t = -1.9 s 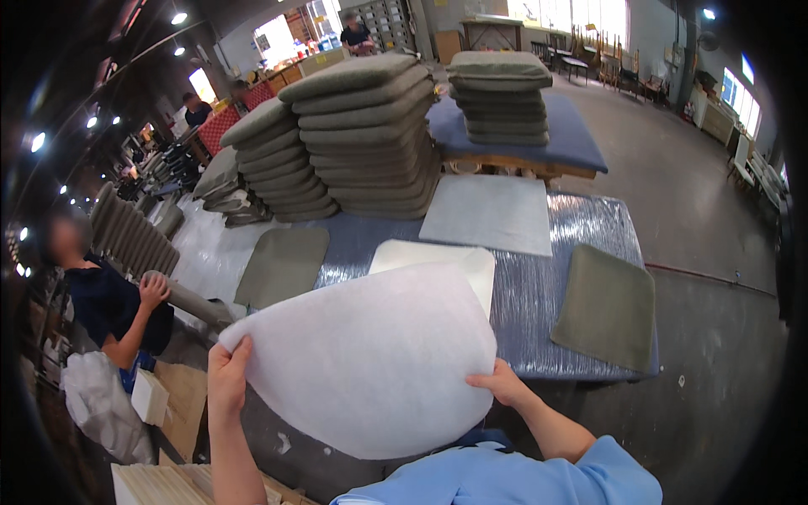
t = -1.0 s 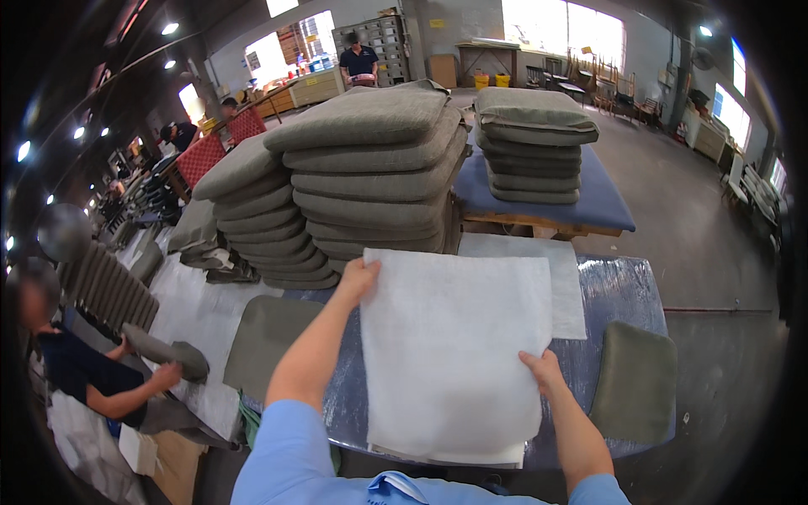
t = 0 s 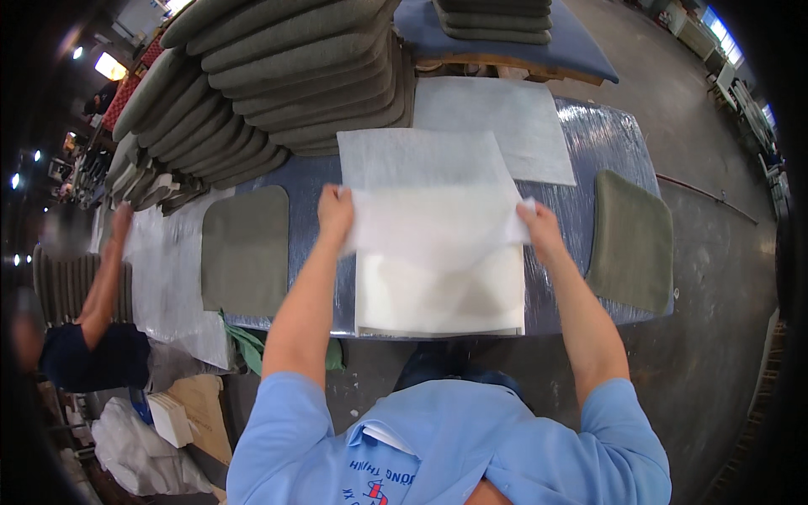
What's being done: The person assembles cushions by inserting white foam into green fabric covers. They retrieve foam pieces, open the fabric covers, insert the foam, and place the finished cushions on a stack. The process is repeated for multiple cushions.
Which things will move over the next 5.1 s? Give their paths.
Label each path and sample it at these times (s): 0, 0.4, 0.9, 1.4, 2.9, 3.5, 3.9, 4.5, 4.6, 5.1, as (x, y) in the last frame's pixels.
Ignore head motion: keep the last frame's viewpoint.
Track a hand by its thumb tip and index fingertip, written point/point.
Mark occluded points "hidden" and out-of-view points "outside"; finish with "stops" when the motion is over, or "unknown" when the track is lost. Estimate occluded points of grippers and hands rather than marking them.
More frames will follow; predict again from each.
white batting sheet: (432, 206) (437, 220) (435, 239) (441, 237) (437, 241) stops
left hand: (342, 189)/(335, 192) (331, 236)/(325, 238) (351, 280)/(345, 285) (336, 256)/(337, 260) (346, 295)/(348, 301) (354, 282)/(347, 290) (339, 282)/(340, 289) (337, 281)/(339, 289) (339, 281)/(342, 288) (343, 238)/(342, 252)
right hand: (515, 205)/(511, 204) (544, 258)/(538, 254) (517, 291)/(513, 291) (541, 272)/(536, 271) (531, 297)/(524, 306) (525, 285)/(532, 296) (533, 283)/(536, 298) (535, 282)/(534, 296) (536, 282)/(533, 294) (528, 249)/(530, 261)

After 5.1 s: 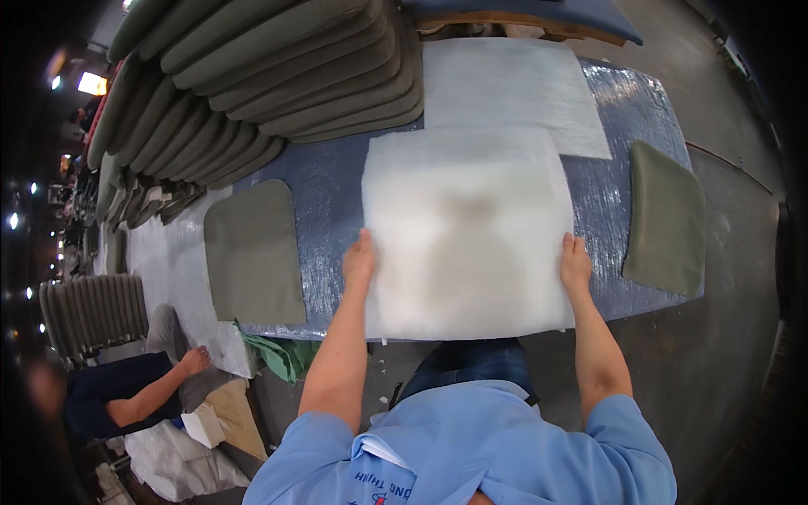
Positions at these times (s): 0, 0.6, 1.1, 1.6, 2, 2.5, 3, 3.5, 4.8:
left hand: (362, 230)/(362, 244) (358, 230)/(362, 237) (354, 229)/(361, 237) (371, 191)/(363, 203) (354, 194)/(357, 203) (347, 193)/(354, 201) (372, 163)/(368, 176) (351, 170)/(353, 179) (351, 189)/(362, 203)
right hand: (570, 235)/(570, 247) (580, 238)/(578, 252) (580, 238)/(574, 246) (562, 196)/(564, 212) (575, 200)/(573, 217) (576, 199)/(570, 209) (558, 159)/(557, 177) (574, 168)/(571, 180) (574, 192)/(565, 205)

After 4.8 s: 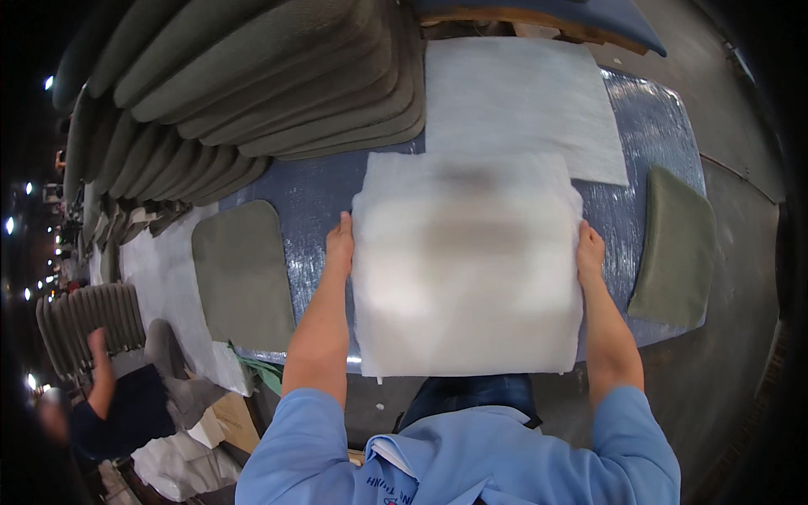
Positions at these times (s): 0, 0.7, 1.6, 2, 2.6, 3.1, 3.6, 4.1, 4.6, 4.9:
white batting sheet: (468, 263) (458, 268) (487, 291) (489, 300) (485, 309) (481, 313) (454, 307) (450, 300) (494, 297) (499, 294)
left hand: (338, 213)/(350, 225) (348, 254)/(356, 259) (353, 281)/(362, 286) (343, 288)/(357, 291) (349, 307)/(359, 311) (337, 322)/(357, 327) (338, 320)/(352, 334) (353, 281)/(361, 288) (332, 293)/(329, 293) (377, 329)/(361, 318)
right hand: (583, 218)/(572, 230) (582, 249)/(573, 257) (578, 277)/(568, 287) (580, 292)/(566, 298) (582, 313)/(575, 327) (586, 320)/(568, 333) (587, 319)/(574, 331) (584, 281)/(575, 283) (594, 296)/(580, 299) (577, 319)/(569, 325)

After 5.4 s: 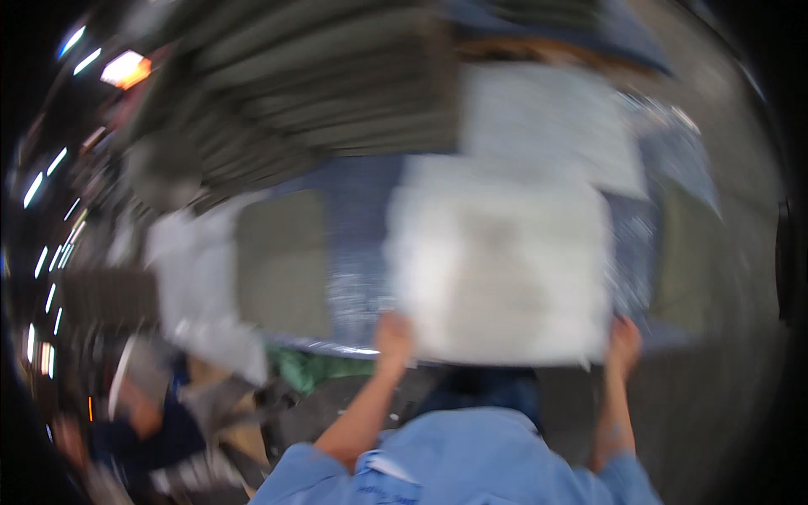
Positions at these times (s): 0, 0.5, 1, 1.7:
white batting sheet: (500, 259) (467, 309) stops
left hand: (404, 320)/(393, 313) (450, 322)/(421, 310) (439, 311)/(429, 306) (440, 323)/(433, 324)
right hand: (611, 325)/(614, 321) (578, 333)/(604, 320) (581, 333)/(595, 324) (585, 339)/(583, 345)

